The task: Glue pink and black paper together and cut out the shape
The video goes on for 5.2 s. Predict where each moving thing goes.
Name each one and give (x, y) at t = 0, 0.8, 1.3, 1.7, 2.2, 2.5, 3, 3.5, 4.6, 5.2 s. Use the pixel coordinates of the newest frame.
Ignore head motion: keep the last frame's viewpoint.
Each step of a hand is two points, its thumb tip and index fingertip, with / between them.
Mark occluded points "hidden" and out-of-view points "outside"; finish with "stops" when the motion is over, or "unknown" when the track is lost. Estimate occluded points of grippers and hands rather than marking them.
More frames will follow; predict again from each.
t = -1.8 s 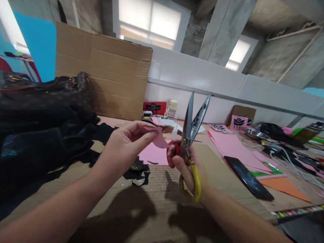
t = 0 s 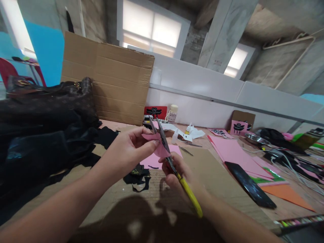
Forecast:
yellow and red handled scissors: (171, 161) (170, 160) (170, 161) (170, 161) (171, 161) (171, 161) (174, 154) (177, 150) (185, 152) (173, 157)
small pink and black paper piece: (158, 144) (158, 144) (158, 145) (160, 144) (160, 145) (161, 146) (160, 141) (159, 136) (163, 147) (156, 142)
left hand: (161, 141)/(161, 142) (163, 143)/(161, 143) (163, 141)/(160, 144) (165, 139)/(162, 143) (163, 140)/(161, 144) (164, 138)/(161, 146) (163, 136)/(160, 137) (161, 137)/(153, 137) (170, 150)/(168, 150) (161, 135)/(159, 140)
right hand: (164, 177)/(160, 165) (163, 179)/(161, 166) (162, 178)/(160, 164) (162, 176)/(160, 163) (164, 176)/(160, 164) (162, 176)/(160, 163) (169, 168)/(163, 156) (173, 160)/(167, 152) (178, 161)/(171, 151) (168, 172)/(162, 160)

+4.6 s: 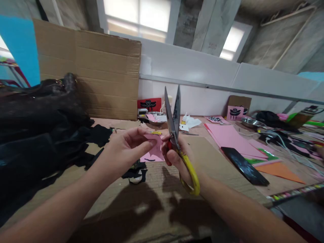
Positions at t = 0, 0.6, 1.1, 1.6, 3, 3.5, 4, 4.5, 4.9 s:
yellow and red handled scissors: (176, 142) (165, 148) (162, 152) stops
small pink and black paper piece: (153, 139) (144, 135) (146, 138) (145, 135) (146, 137) stops
left hand: (160, 142)/(158, 142) (148, 127)/(148, 132) (151, 134)/(147, 139) (149, 135)/(147, 139) (148, 133)/(146, 143) (148, 134)/(146, 144) stops
right hand: (168, 152)/(163, 143) (158, 164)/(154, 152) (154, 169)/(153, 156) (154, 170)/(153, 157) (154, 167)/(153, 156) (154, 167)/(153, 156) (155, 167)/(153, 156) (153, 169)/(153, 157) (151, 168)/(154, 157)

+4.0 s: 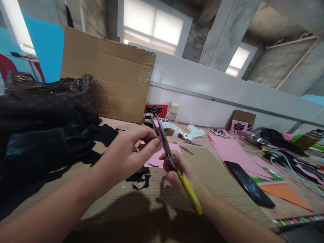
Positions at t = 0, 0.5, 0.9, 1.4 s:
yellow and red handled scissors: (171, 159) (171, 159) (170, 158) (153, 167)
small pink and black paper piece: (158, 144) (158, 144) (158, 144) (161, 153)
left hand: (161, 141)/(157, 149) (161, 141)/(157, 150) (159, 141)/(155, 149) (165, 154)/(158, 158)
right hand: (165, 173)/(161, 162) (163, 174)/(161, 163) (161, 174)/(161, 163) (155, 175)/(152, 162)

